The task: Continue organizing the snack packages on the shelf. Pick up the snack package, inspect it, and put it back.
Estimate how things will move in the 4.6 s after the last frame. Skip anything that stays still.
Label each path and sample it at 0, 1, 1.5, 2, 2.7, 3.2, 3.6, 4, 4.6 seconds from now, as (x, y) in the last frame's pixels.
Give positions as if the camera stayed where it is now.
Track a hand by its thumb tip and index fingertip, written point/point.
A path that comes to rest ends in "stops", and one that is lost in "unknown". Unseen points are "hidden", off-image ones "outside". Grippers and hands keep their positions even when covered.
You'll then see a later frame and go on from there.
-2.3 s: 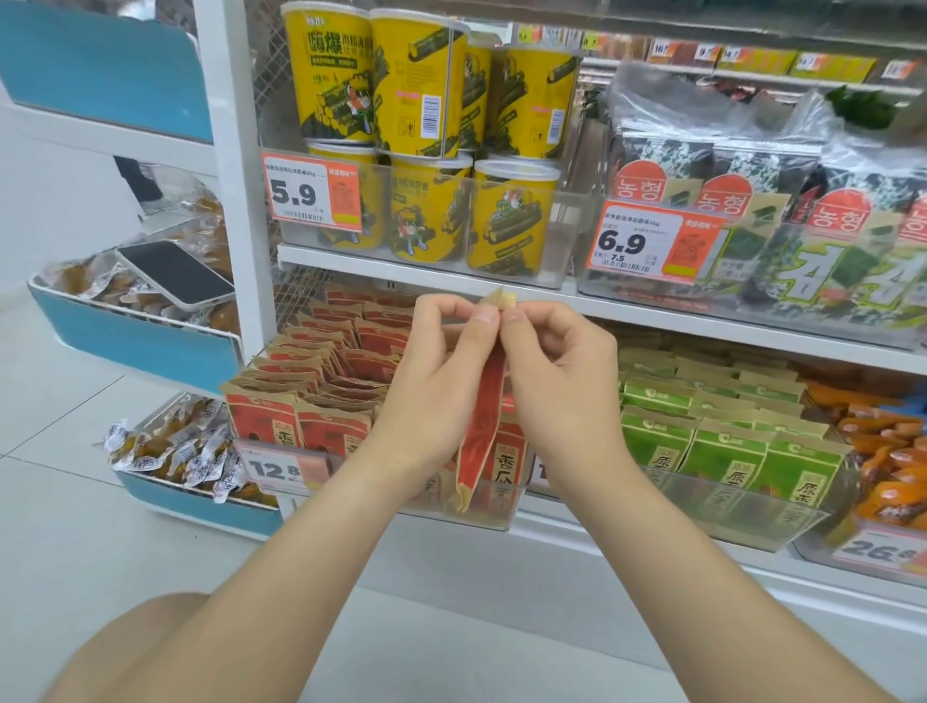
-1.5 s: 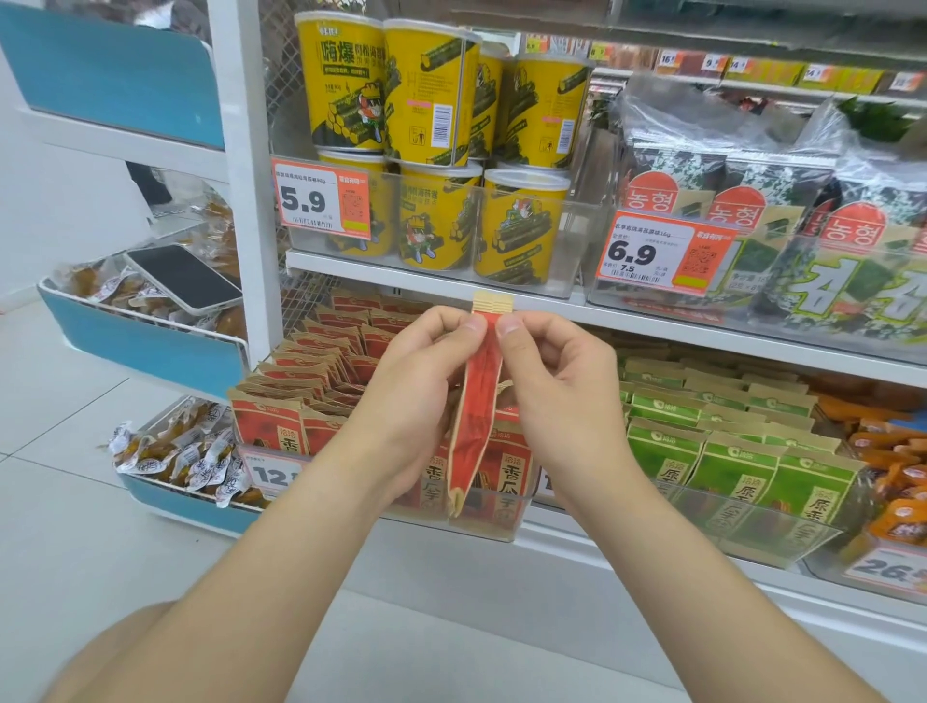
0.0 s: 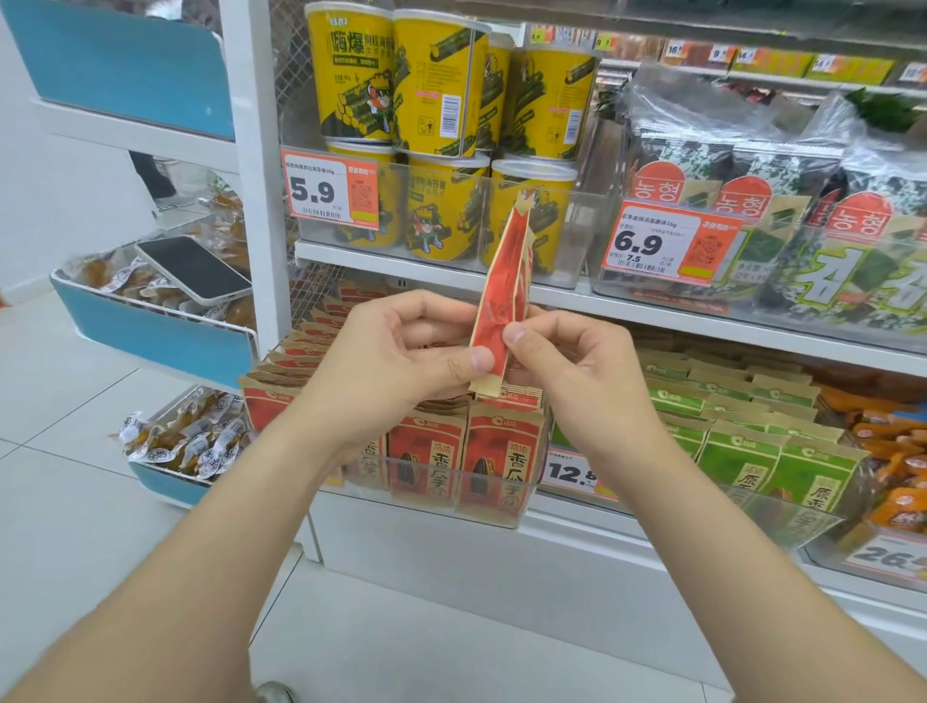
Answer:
red sunflower seed packet: (503, 294) (477, 363) (483, 412) (485, 400) (474, 396) (459, 335) (471, 332) (476, 325) (452, 315)
left hand: (482, 362)/(478, 326) (464, 340)/(494, 321) (479, 351)/(478, 325) (465, 314)/(458, 267) (470, 311)/(494, 276) (462, 309)/(450, 297) (501, 355)/(477, 270) (486, 356)/(492, 290) (488, 357)/(445, 257)
right hand: (511, 331)/(503, 351) (520, 333)/(512, 322) (503, 377)/(515, 386) (490, 338)/(493, 345) (485, 348)/(482, 349) (467, 370)/(486, 388) (505, 354)/(493, 362) (503, 362)/(491, 347) (488, 365)/(486, 358)

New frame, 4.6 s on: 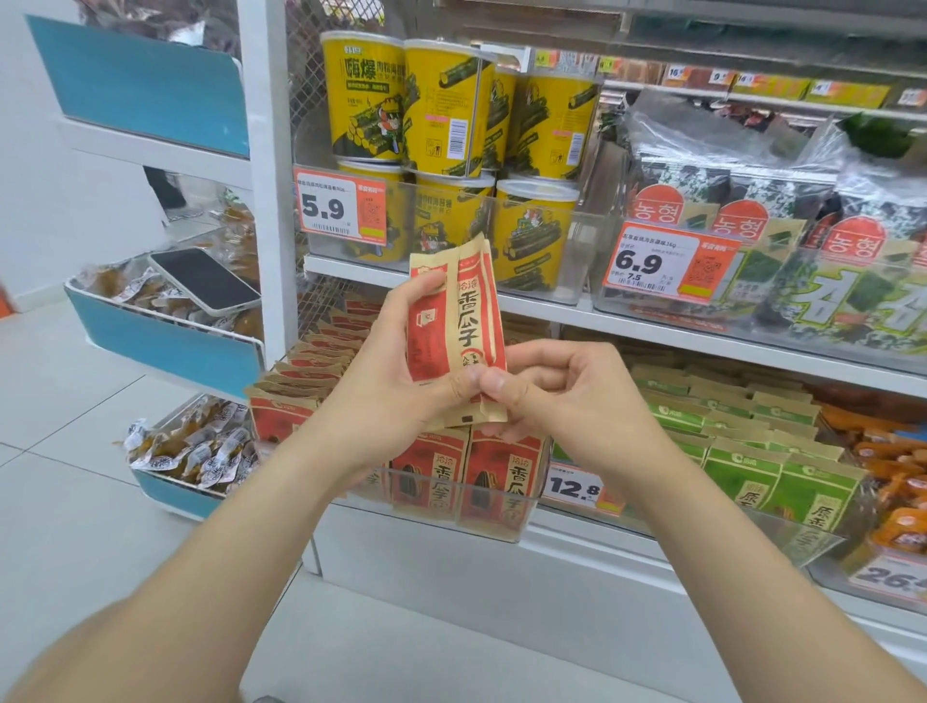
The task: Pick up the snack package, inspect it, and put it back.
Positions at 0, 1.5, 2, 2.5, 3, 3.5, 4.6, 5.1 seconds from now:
red sunflower seed packet: (456, 330) (451, 344) (468, 365) (457, 349) (448, 333) (435, 358) (448, 360) (450, 364)
left hand: (490, 371)/(450, 273) (457, 385)/(477, 334) (451, 383)/(463, 352) (422, 351)/(415, 332) (439, 424)/(428, 402) (426, 440)/(427, 408) (418, 430)/(429, 406) (419, 417)/(399, 432)
right hand: (491, 379)/(488, 372) (470, 392)/(476, 365) (478, 368)/(480, 346) (503, 347)/(483, 314) (494, 358)/(466, 335) (461, 350)/(455, 332) (444, 386)/(449, 326) (471, 367)/(468, 316)

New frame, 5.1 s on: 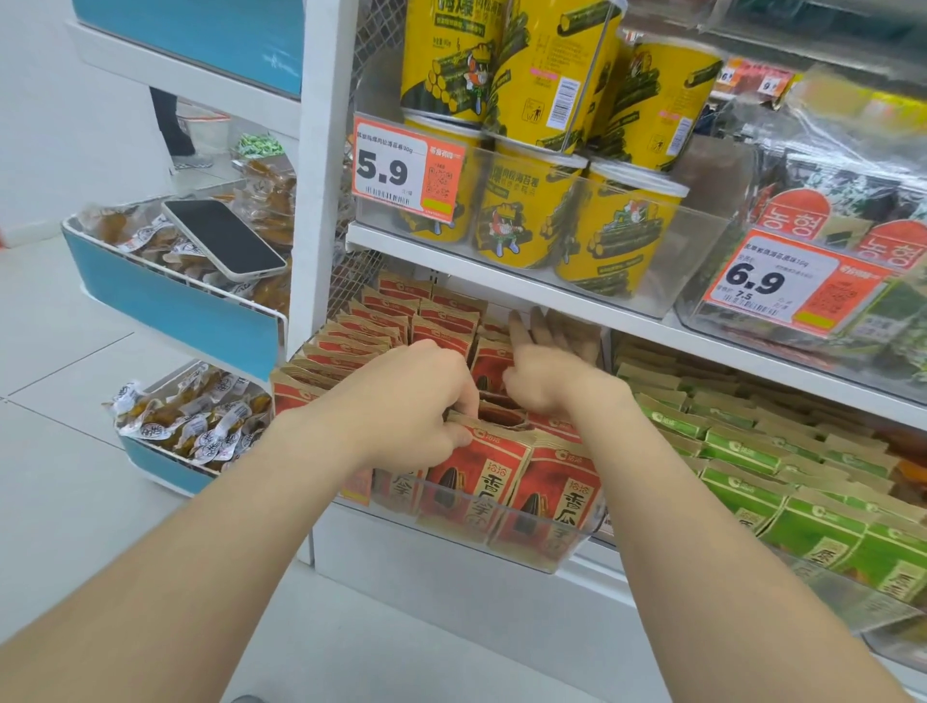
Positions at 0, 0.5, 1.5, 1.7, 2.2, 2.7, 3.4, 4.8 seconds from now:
red sunflower seed packet: (550, 502) (550, 502) (552, 491) (573, 432) (596, 415) (605, 424) (575, 401) (602, 329)
left hand: (469, 428)/(447, 444) (471, 412)/(471, 378) (494, 411)/(506, 411) (506, 397)/(523, 406) (580, 341)/(573, 332) (668, 363)/(652, 351) (589, 328)/(602, 351) (577, 432)/(609, 368)
right hand: (517, 371)/(516, 313) (534, 363)/(514, 348) (587, 453)/(580, 466) (622, 390)/(606, 371) (685, 334)/(661, 334) (686, 339)/(645, 341) (600, 387)/(611, 359) (591, 434)/(594, 459)

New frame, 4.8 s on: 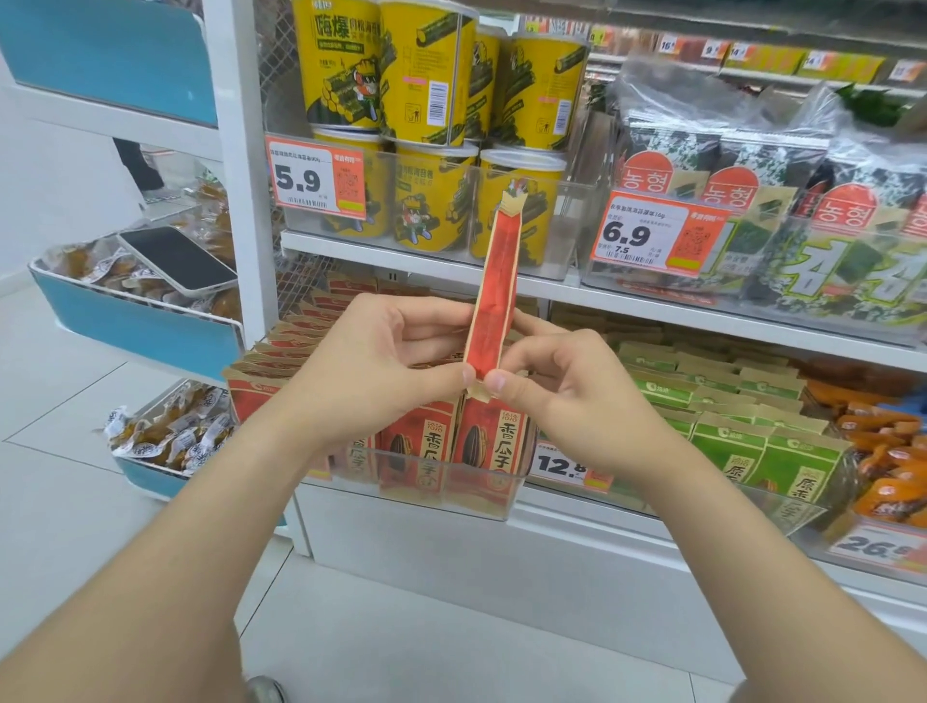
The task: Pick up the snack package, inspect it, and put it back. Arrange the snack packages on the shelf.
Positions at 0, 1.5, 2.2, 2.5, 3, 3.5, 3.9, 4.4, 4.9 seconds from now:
red sunflower seed packet: (494, 293) (468, 355) (490, 407) (489, 398) (472, 385) (478, 317) (495, 315) (487, 325) (460, 392)
left hand: (470, 380)/(490, 323) (493, 335)/(479, 302) (497, 322)/(488, 327) (490, 321)/(488, 346) (477, 312)/(484, 343) (469, 302)/(477, 312) (472, 371)/(504, 321) (499, 409)/(489, 285) (470, 326)/(444, 305)
right hand: (488, 382)/(488, 401) (448, 382)/(491, 309) (498, 323)/(506, 348) (506, 322)/(500, 345) (502, 321)/(502, 342) (477, 346)/(485, 372) (489, 348)/(482, 383) (504, 332)/(503, 352) (468, 415)/(467, 402)

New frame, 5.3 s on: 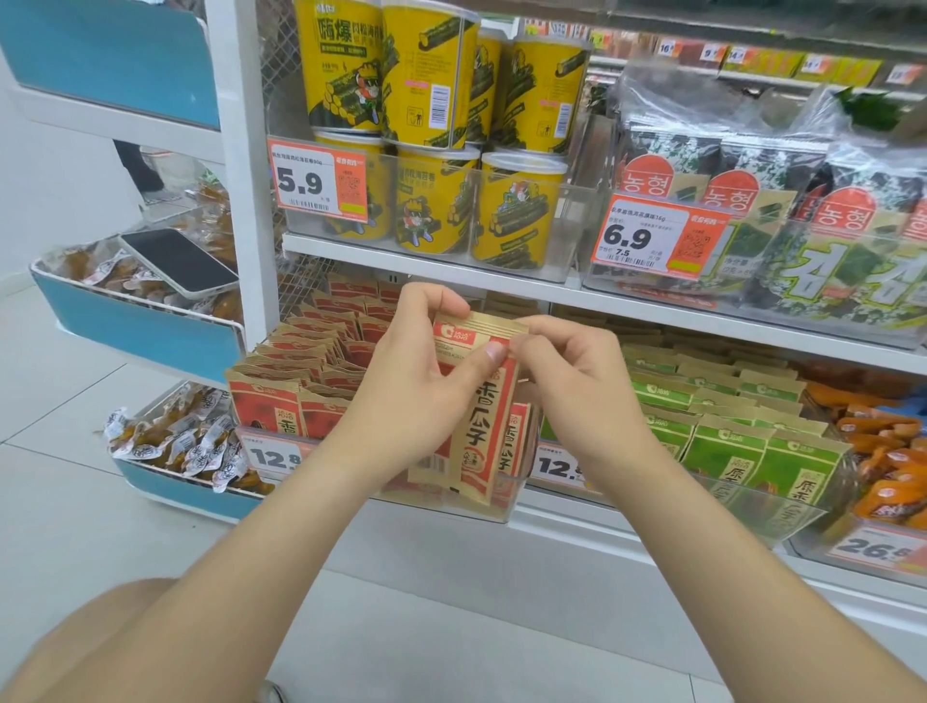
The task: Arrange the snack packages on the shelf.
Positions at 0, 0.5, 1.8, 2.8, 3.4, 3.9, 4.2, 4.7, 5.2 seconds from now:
red sunflower seed packet: (472, 406) (487, 430) (519, 357) (488, 452) (489, 467) (488, 474) stops
red sunflower seed packet: hidden hidden hidden hidden (495, 402) (503, 375) (538, 316) (494, 361) (477, 388)
left hand: (495, 348)/(464, 316) (480, 355)/(467, 370) (499, 381)/(507, 349) (442, 390)/(455, 384) (475, 432)/(471, 439) (476, 448)/(472, 449) (466, 331)/(464, 363) (456, 308)/(473, 293) (496, 316)/(496, 332)
right hand: (518, 346)/(489, 358) (504, 356)/(491, 377) (521, 355)/(533, 316) (503, 422)/(510, 434) (525, 376)/(507, 346) (512, 340)/(515, 343) (585, 276)/(587, 281) (554, 301)/(518, 309) (517, 328)/(511, 354)

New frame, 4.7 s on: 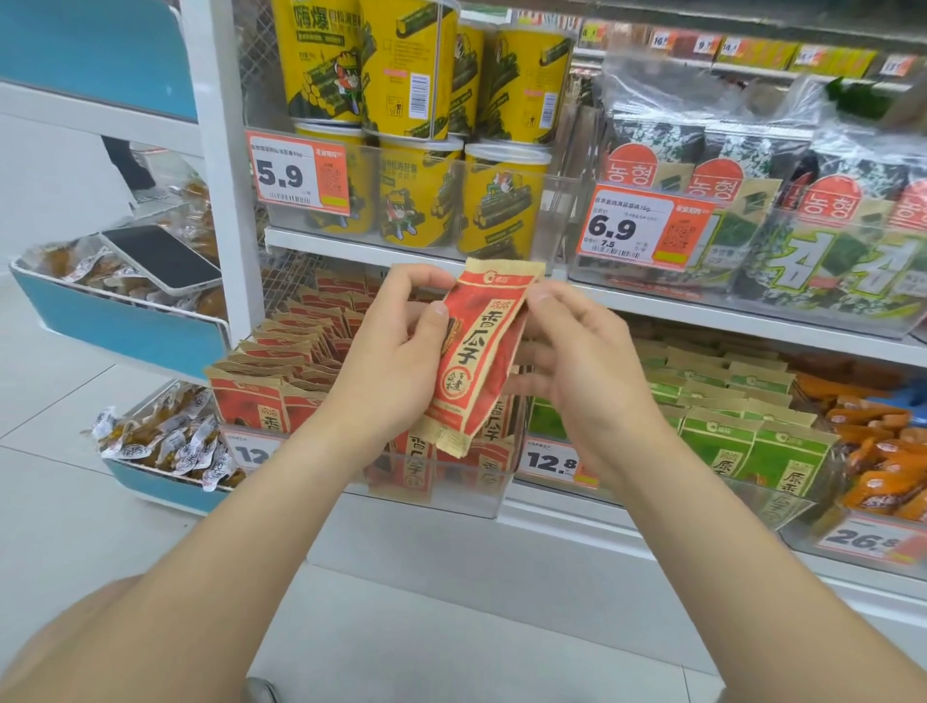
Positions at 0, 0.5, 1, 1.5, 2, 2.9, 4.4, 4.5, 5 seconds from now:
red sunflower seed packet: (477, 355) (459, 382) (447, 352) (463, 322) (458, 325) (448, 391) (462, 396) (458, 391) (478, 379)
left hand: (437, 302)/(454, 286) (477, 309)/(477, 325) (440, 279)/(452, 318) (481, 334)/(481, 314) (495, 363)/(452, 258) (428, 296)/(461, 311) (471, 326)/(474, 314) (467, 319)/(469, 306) (467, 312)/(481, 300)
right hand: (536, 294)/(501, 301) (499, 321)/(493, 347) (452, 370)/(478, 395) (473, 332)/(475, 368) (510, 335)/(494, 357) (496, 322)/(509, 332) (512, 305)/(507, 308) (509, 303)/(499, 313) (518, 289)/(496, 319)

